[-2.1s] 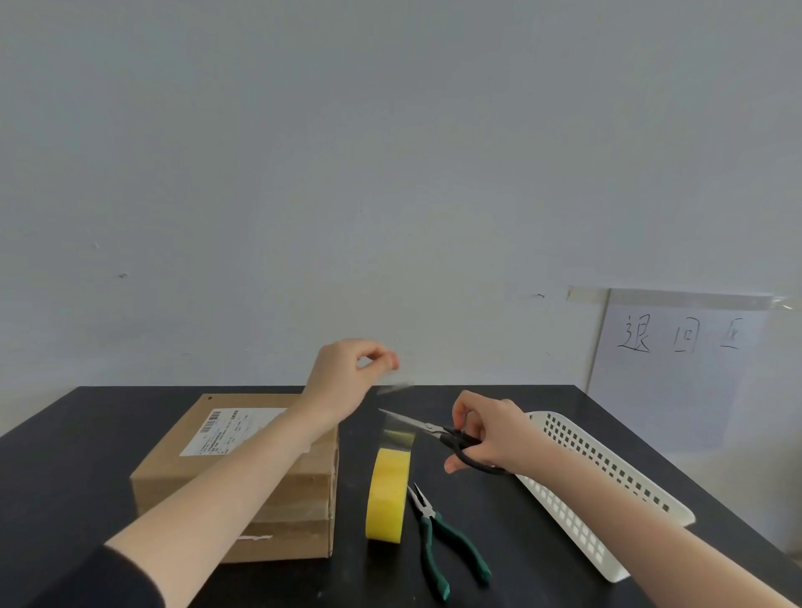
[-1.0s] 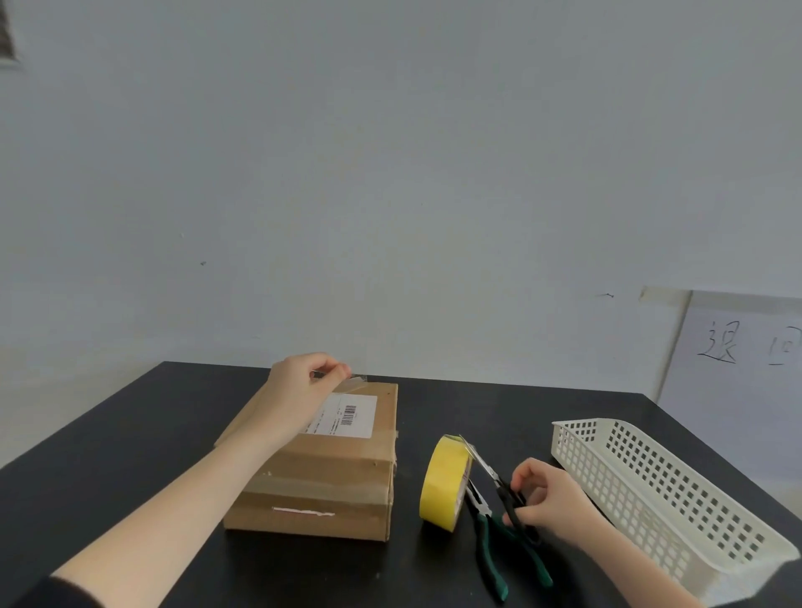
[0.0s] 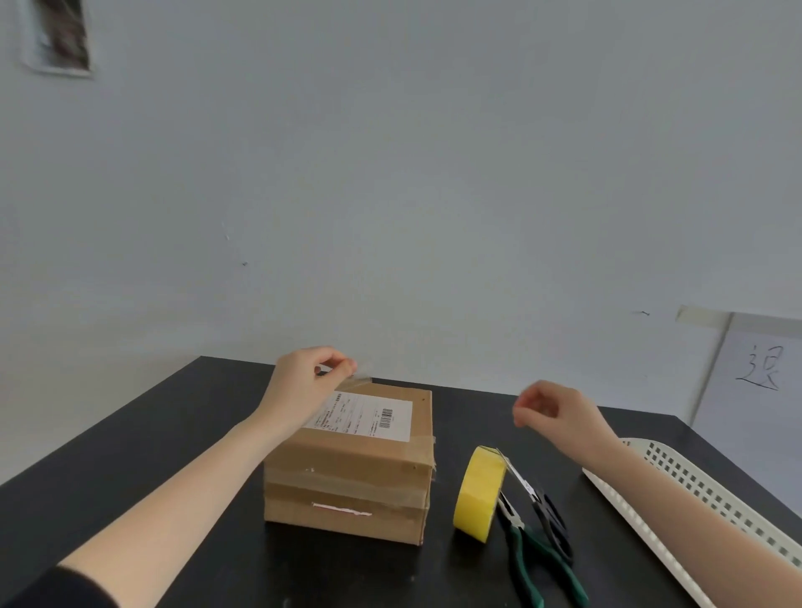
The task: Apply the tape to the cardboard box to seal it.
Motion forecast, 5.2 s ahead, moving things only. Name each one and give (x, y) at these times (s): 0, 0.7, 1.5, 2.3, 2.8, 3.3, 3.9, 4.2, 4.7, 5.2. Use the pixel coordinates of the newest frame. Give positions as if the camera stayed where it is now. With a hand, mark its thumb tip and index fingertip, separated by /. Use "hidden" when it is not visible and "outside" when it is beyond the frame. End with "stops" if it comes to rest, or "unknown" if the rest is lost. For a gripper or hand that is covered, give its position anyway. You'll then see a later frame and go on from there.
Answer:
brown cardboard box: (352, 460) (352, 460) (352, 460) (356, 458) (343, 460) (331, 464) (339, 454) stops
clear tape piece: (360, 376) (312, 369) (350, 370) (428, 382) (429, 397) (435, 407) (417, 427) (411, 428) (398, 437) (395, 444)
left hand: (355, 363)/(356, 369) (307, 366)/(306, 354) (342, 358)/(343, 338) (416, 394)/(401, 379) (404, 430)/(410, 402) (417, 459)/(373, 428) (351, 467)/(383, 401) (392, 438)/(393, 401) (399, 406)/(395, 415) (393, 414)/(398, 418)
right hand: (516, 417)/(518, 416) (325, 351)/(327, 358) (356, 370)/(357, 364) (435, 369)/(435, 375) (432, 390)/(428, 393) (434, 395)/(430, 408) (419, 412)/(418, 429) (412, 414)/(413, 431) (404, 421)/(404, 438) (397, 426)/(399, 446)

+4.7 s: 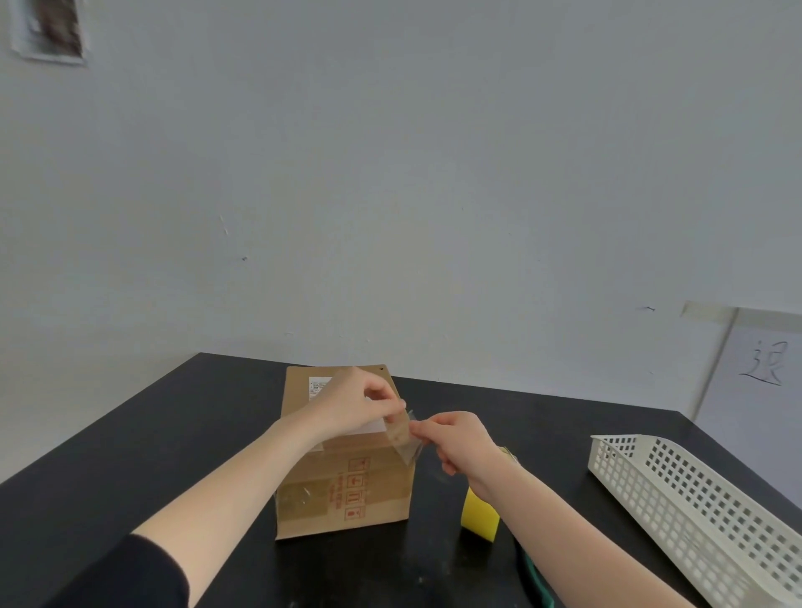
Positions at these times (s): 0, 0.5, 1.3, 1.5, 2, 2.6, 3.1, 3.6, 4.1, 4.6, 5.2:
clear tape piece: (406, 436) (403, 443) (398, 451) (397, 444) (395, 446) (395, 454) (397, 451) (396, 451) (392, 450) (395, 451) hidden
left hand: (407, 405)/(402, 414) (401, 413)/(406, 417) (400, 429)/(398, 419) (398, 432)/(384, 414) (389, 425)/(381, 414) (407, 434)/(386, 417) (402, 462)/(387, 422) (395, 478)/(385, 423) (385, 478)/(383, 422) stops
right hand: (412, 420)/(412, 437) (405, 425)/(407, 446) (399, 437)/(409, 459) (410, 422)/(430, 433) (393, 428)/(410, 435) (396, 449)/(403, 435) (397, 457)/(411, 439) (398, 459)/(409, 438) (388, 457)/(410, 438) (393, 447)/(411, 442) (428, 430)/(429, 429)

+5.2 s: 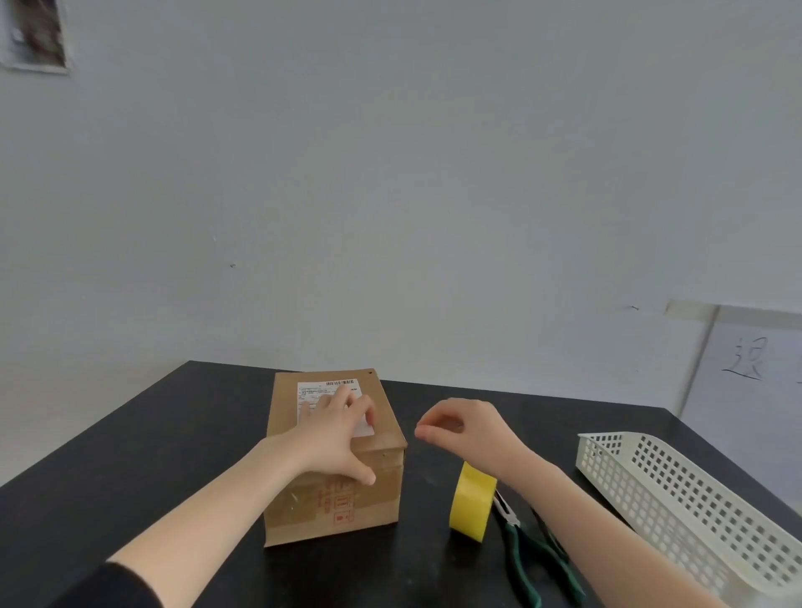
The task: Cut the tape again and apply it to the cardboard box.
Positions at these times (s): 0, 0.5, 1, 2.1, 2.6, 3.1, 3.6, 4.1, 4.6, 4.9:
yellow tape roll: (474, 500) (474, 500) (479, 495) (473, 499) (477, 503) (481, 502) (480, 504) (476, 502) (478, 499) (490, 507)
black-handled scissors: (529, 491) (529, 491) (531, 498) (568, 441) (534, 442) (507, 446) (492, 451) (482, 458) (483, 463) (507, 461)
left hand: (378, 477)/(374, 424) (469, 434)/(473, 420) (497, 450)/(508, 450) (491, 440)/(493, 441) (507, 441)/(497, 444) (506, 438)/(506, 442) (490, 434)/(494, 439) (485, 420)/(488, 423) (491, 396)/(491, 400) (492, 392)/(492, 396)
right hand: (415, 432)/(417, 431) (551, 494)/(545, 480) (555, 540)/(550, 509) (562, 463)/(579, 461) (509, 485)/(520, 458) (486, 482)/(490, 461) (482, 482)/(482, 469) (487, 482)/(483, 470) (494, 484)/(487, 475) (495, 489)/(505, 480)

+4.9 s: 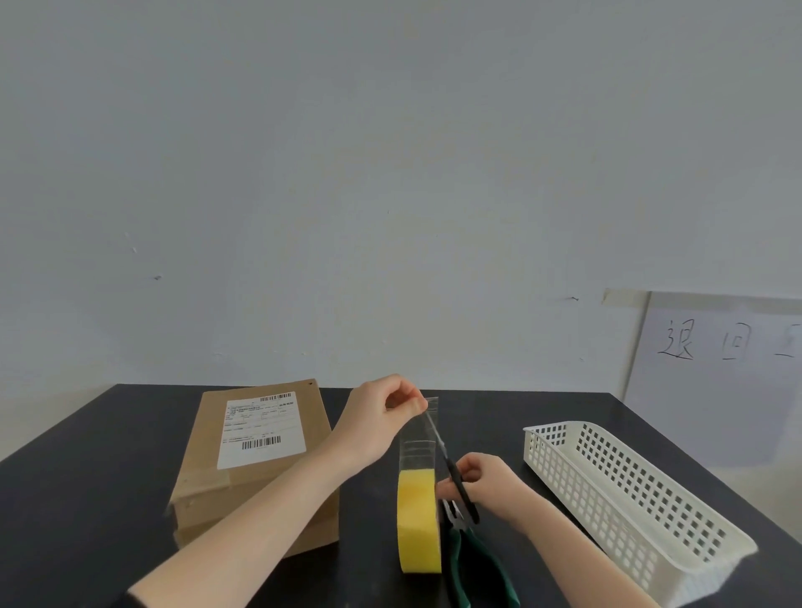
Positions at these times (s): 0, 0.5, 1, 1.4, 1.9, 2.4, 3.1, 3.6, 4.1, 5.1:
black-handled scissors: (450, 464) (523, 469) (492, 464) (487, 458) (492, 465) (494, 469) (488, 457) (510, 475) (536, 528) (537, 579)
clear tape piece: hidden hidden hidden hidden (441, 414) (428, 445) (419, 496) (419, 505) stops
left hand: (423, 397)/(424, 401) (443, 403)/(442, 407) (451, 408)/(450, 412) (449, 406)/(448, 410) (447, 393)/(447, 400) (432, 427)/(430, 431) (433, 483)/(429, 485) (437, 484)/(431, 488) (437, 485)/(432, 489) (433, 479)/(427, 485)
right hand: (436, 496)/(448, 484) (511, 515)/(526, 482) (488, 506)/(508, 464) (484, 492)/(504, 454) (492, 494)/(528, 464) (484, 496)/(511, 477) (478, 481)/(508, 468) (506, 502)/(533, 507) (536, 555)/(569, 563) (467, 494)/(466, 464)

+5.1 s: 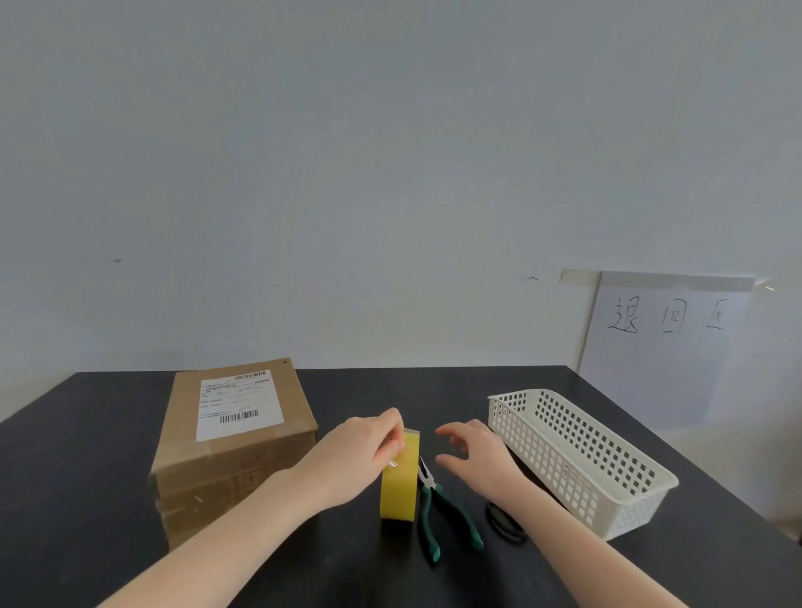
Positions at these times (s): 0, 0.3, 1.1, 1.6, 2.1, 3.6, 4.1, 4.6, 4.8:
brown cardboard box: (236, 448) (236, 448) (236, 448) (236, 448) (236, 448) (194, 460) (188, 470) stops
yellow tape roll: (400, 476) (396, 476) (380, 500) (385, 504) stops
clear tape piece: (393, 460) (386, 461) (303, 415) (301, 421) (283, 423) (314, 389) (303, 401) (299, 407) (297, 409)
left hand: (404, 438)/(399, 444) (398, 441)/(393, 447) (298, 396)/(298, 409) (295, 401)/(290, 417) (280, 398)/(279, 411) (205, 468)/(240, 422) (122, 500)/(187, 454) (263, 446)/(260, 391) (253, 462)/(264, 404)
right hand: (436, 454)/(435, 428) (405, 450)/(401, 437) (394, 472)/(406, 475) (409, 479)/(423, 474) (353, 414)/(362, 427) (327, 382)/(325, 382) (317, 394)/(316, 393) (314, 400)/(312, 400) (310, 402)/(309, 401)

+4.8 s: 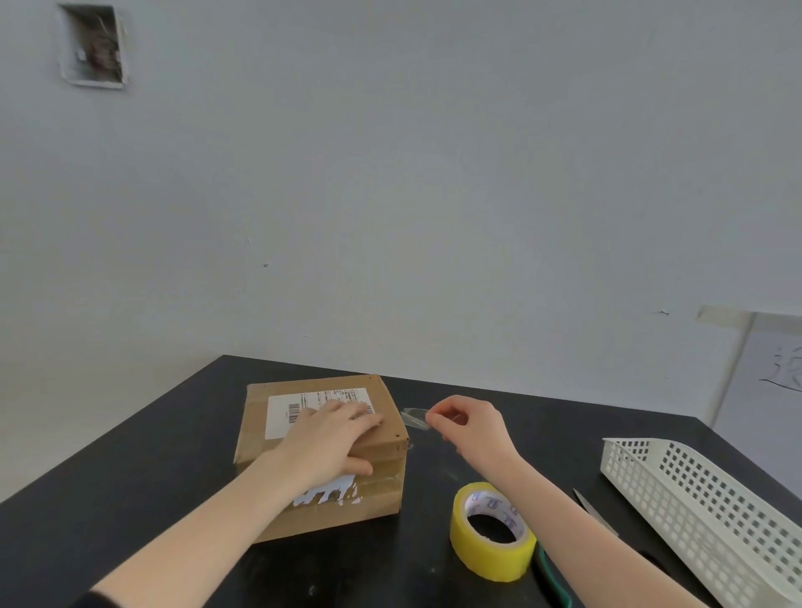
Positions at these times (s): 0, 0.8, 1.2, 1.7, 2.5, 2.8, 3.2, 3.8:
brown cardboard box: (322, 455) (331, 435) stops
clear tape piece: (416, 417) (383, 428) (367, 435) stops
left hand: (373, 460)/(384, 407) (374, 403)/(370, 426) (361, 432)/(351, 425) (351, 452)/(355, 436) (360, 452)/(344, 451) (355, 462)/(337, 439) (358, 452)/(334, 434) (358, 441)/(343, 417)
right hand: (429, 413)/(427, 412) (397, 424)/(395, 424) (380, 422)/(375, 422) (378, 425)/(372, 425) (377, 435)/(373, 434) (378, 431)/(373, 431) (357, 458)/(364, 436) (374, 422)/(371, 427)

